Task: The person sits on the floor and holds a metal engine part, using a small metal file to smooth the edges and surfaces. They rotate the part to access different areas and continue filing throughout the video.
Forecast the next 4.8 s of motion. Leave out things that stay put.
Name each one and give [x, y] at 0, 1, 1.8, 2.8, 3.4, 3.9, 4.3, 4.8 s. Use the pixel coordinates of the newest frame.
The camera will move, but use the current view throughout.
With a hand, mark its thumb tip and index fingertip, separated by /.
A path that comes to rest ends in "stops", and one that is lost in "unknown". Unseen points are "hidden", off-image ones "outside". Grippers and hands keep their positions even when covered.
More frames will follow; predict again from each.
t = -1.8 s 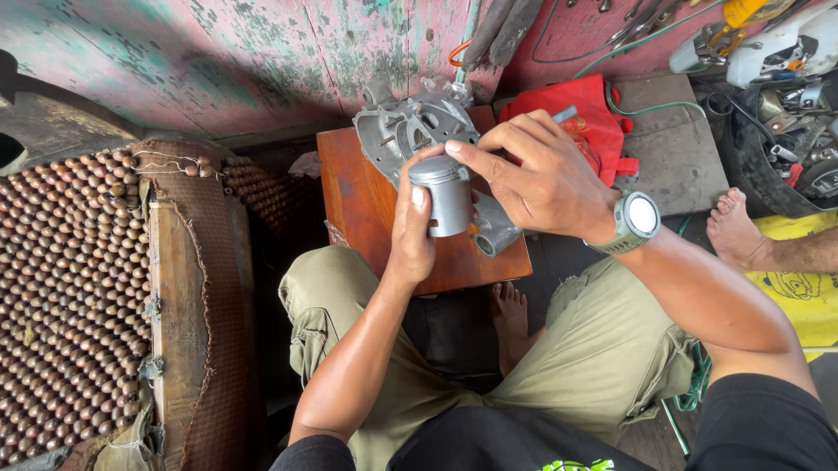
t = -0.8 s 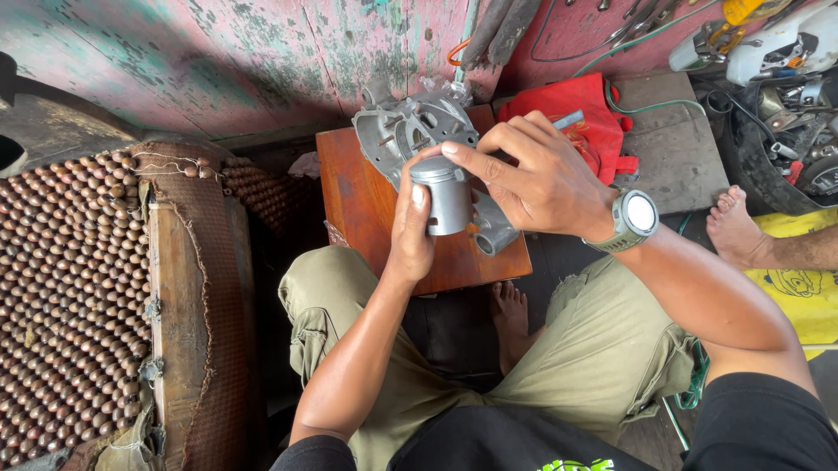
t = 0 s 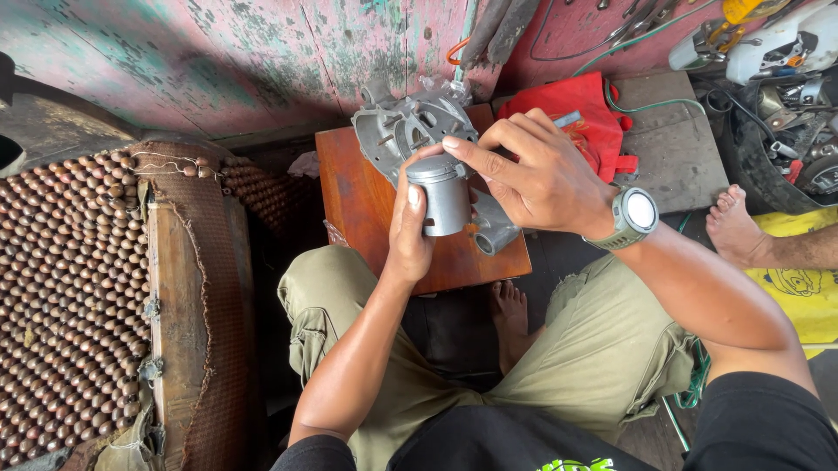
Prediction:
silver metal piston: [441, 196] [447, 196] [453, 194] [451, 194] [455, 196] [453, 195] [434, 183] [454, 185]
small flat metal file: [515, 139] [521, 137] [517, 154] [525, 149] [534, 148] [539, 143] [508, 116] [520, 135]
left hand: [407, 193]/[438, 144] [412, 193]/[442, 149] [437, 206]/[438, 140] [430, 204]/[430, 140] [444, 210]/[436, 139] [449, 214]/[445, 145] [422, 192]/[416, 131] [446, 197]/[436, 132]
right hand: [486, 161]/[444, 146] [490, 162]/[446, 148] [501, 169]/[469, 152] [507, 164]/[468, 155] [512, 163]/[473, 157] [499, 166]/[461, 163] [468, 150]/[442, 145] [498, 149]/[480, 147]

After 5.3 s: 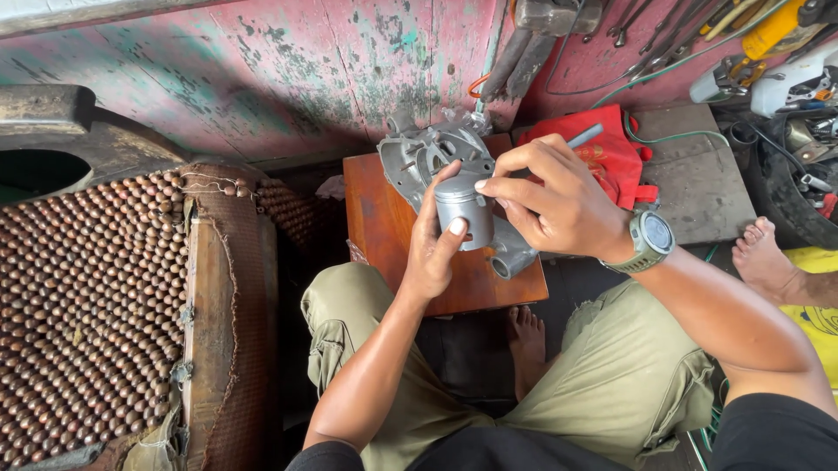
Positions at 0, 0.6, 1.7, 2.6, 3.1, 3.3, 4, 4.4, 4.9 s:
small flat metal file: [541, 162] [533, 163] [532, 174] [531, 175] [529, 177] [528, 171] [525, 170] stops
left hand: [456, 224]/[449, 163] [453, 227]/[448, 165] [444, 230]/[441, 164] [443, 228]/[443, 165] [445, 229]/[442, 164] [444, 230]/[443, 165] [442, 233]/[443, 169] [438, 230]/[442, 168] [435, 228]/[442, 168]
right hand: [502, 188]/[483, 190] [503, 189]/[481, 190] [495, 199]/[467, 196] [498, 195]/[470, 190] [496, 200]/[466, 195] [500, 192]/[470, 187] stops

